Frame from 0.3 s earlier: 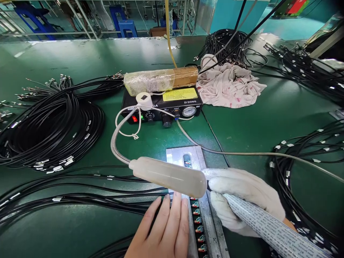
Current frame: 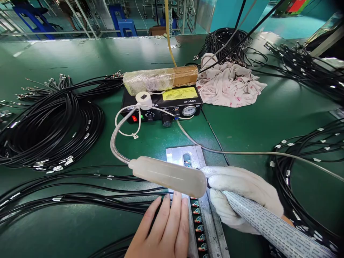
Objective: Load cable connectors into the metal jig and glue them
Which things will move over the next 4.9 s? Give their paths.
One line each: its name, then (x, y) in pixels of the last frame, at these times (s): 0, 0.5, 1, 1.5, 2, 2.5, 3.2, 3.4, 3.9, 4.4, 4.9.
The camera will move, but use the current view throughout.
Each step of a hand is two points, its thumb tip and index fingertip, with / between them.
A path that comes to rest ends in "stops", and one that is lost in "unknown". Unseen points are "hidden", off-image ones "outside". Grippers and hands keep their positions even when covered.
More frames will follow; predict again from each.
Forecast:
glue dispenser syringe wrapped in printed tape: (261, 219) (259, 220) (261, 223) (276, 241) (267, 231) (267, 233) (267, 233) (267, 229) (268, 237) outside (275, 245)
left hand: (187, 238)/(188, 202) (193, 248)/(188, 204) (195, 254)/(188, 203) (200, 249)/(189, 201) (196, 247)/(189, 202) (194, 246)/(188, 203) (197, 246)/(189, 203) (201, 248)/(189, 202) (202, 251)/(189, 200) (202, 256)/(189, 202) outside/(189, 202)
right hand: (214, 187)/(212, 184) (215, 188)/(213, 186) (216, 188)/(214, 188) (225, 202)/(225, 197) (218, 191)/(217, 191) (219, 198)/(218, 196) (218, 195)/(216, 194) (217, 190)/(217, 191) (219, 198)/(217, 197) (233, 215)/(232, 206) (222, 203)/(219, 199)

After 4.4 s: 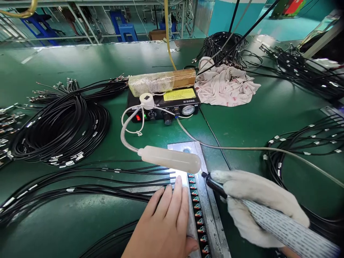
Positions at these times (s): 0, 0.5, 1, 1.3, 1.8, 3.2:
glue dispenser syringe wrapped in printed tape: (270, 222) (257, 214) (256, 217) (256, 220) (256, 217) (259, 225)
right hand: (225, 197)/(223, 187) (216, 187)/(213, 182) (216, 191)/(213, 187) (217, 192)/(212, 188) (214, 189)/(212, 184) (219, 198)/(216, 190)

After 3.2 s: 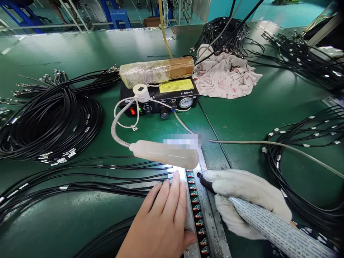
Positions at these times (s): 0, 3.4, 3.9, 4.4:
glue dispenser syringe wrapped in printed tape: (260, 220) (255, 213) (255, 214) (257, 220)

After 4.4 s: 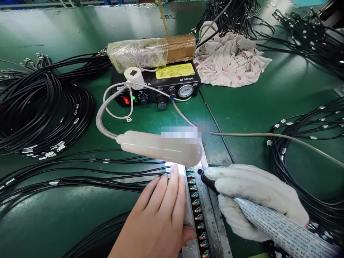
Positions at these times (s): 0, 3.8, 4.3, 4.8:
glue dispenser syringe wrapped in printed tape: (266, 221) (279, 246) (277, 245) (286, 242)
left hand: (194, 224)/(187, 180) (188, 237)/(192, 202) stops
right hand: (221, 193)/(219, 185) (227, 211)/(224, 206) (230, 210)/(228, 203) (234, 213)/(237, 200)

